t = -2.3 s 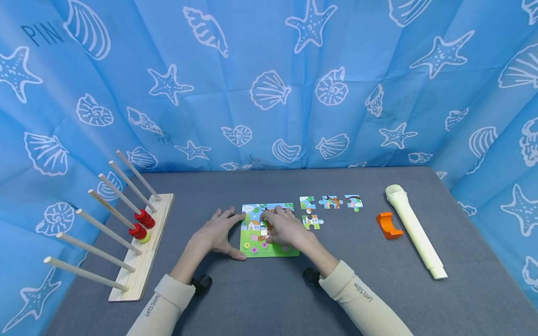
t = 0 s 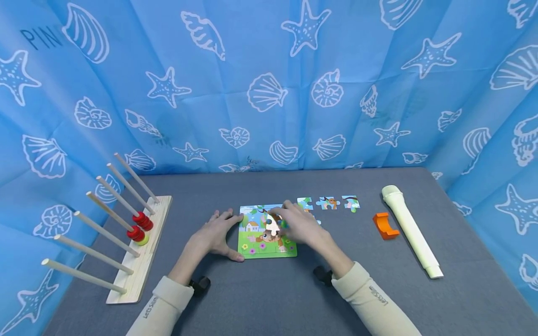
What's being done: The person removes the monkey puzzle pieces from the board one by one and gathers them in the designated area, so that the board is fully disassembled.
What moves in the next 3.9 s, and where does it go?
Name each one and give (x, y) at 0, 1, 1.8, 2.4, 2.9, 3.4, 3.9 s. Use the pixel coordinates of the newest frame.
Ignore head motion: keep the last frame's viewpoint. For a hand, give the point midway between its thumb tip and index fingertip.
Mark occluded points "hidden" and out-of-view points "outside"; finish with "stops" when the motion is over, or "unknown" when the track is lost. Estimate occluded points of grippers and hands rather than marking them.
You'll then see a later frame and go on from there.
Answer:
puzzle piece with monkey's forehead: (272, 224) (328, 220) (332, 222) stops
right hand: (278, 224) (331, 220) (342, 221) (343, 222) (334, 219) (311, 224) (290, 228)

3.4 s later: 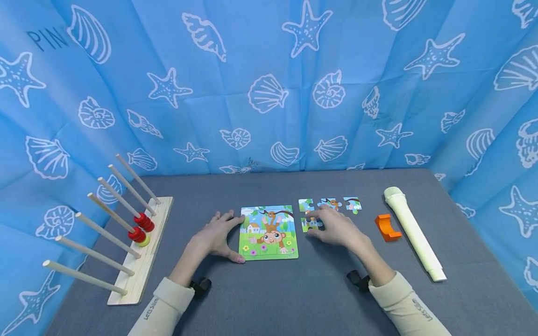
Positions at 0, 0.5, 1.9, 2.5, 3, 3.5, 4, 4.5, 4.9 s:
puzzle piece with tree and monkey's eye: (287, 226) (287, 226) (285, 227) (285, 227) (285, 227) (286, 226) (305, 221) (334, 219) (354, 218)
right hand: (312, 226) (290, 230) (282, 233) (285, 232) (287, 233) (290, 228) (311, 221) (338, 220) (357, 220)

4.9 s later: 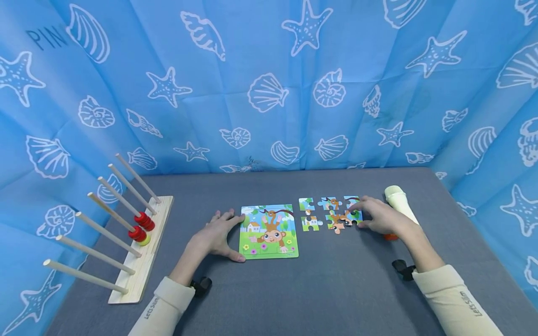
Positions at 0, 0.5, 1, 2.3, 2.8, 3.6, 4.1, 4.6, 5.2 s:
right hand: (357, 220) (363, 222) (359, 222) (307, 222) (272, 235) (252, 246) stops

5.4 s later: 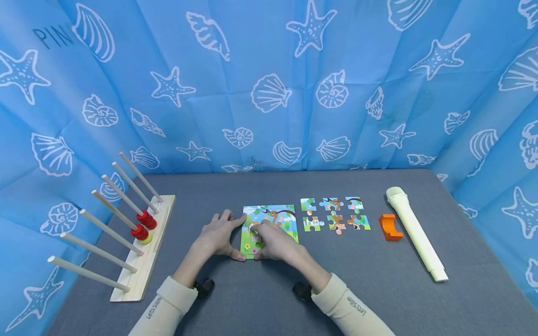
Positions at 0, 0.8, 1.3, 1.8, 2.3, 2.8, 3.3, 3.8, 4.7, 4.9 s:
green corner puzzle piece with flowers: (250, 244) (250, 244) (254, 242) (277, 240) (309, 241) (313, 244) (313, 244) (313, 244) hidden hidden
right hand: (257, 245) (254, 249) (257, 243) (280, 241) (310, 243) (315, 247) (316, 247) (317, 247) (296, 249) (288, 251)

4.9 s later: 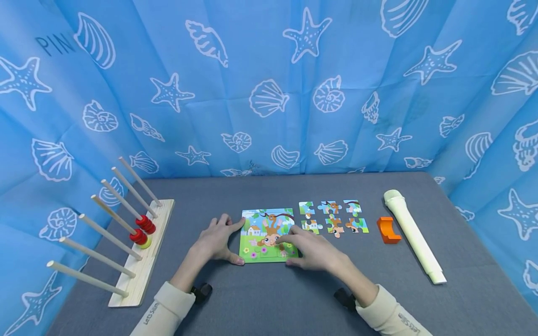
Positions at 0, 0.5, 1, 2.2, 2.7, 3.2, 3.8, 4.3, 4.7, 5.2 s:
green edge puzzle piece with monkey's mouth: (269, 249) (269, 249) (266, 249) (267, 250) (267, 250) (267, 250) (267, 250) (272, 248) (293, 245) (322, 248)
right hand: (286, 254) (268, 254) (266, 254) (266, 253) (266, 253) (267, 253) (267, 253) (274, 252) (296, 249) (322, 252)

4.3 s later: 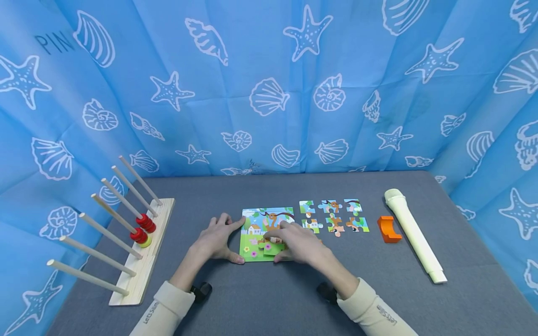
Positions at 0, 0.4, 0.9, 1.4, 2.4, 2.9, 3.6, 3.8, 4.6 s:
green edge puzzle piece with monkey's mouth: (272, 247) (293, 244) (322, 247) (338, 248) (340, 248) stops
right hand: (274, 251) (296, 248) (322, 251) (338, 252) (340, 251) (336, 249) (313, 244) (308, 242) (286, 250)

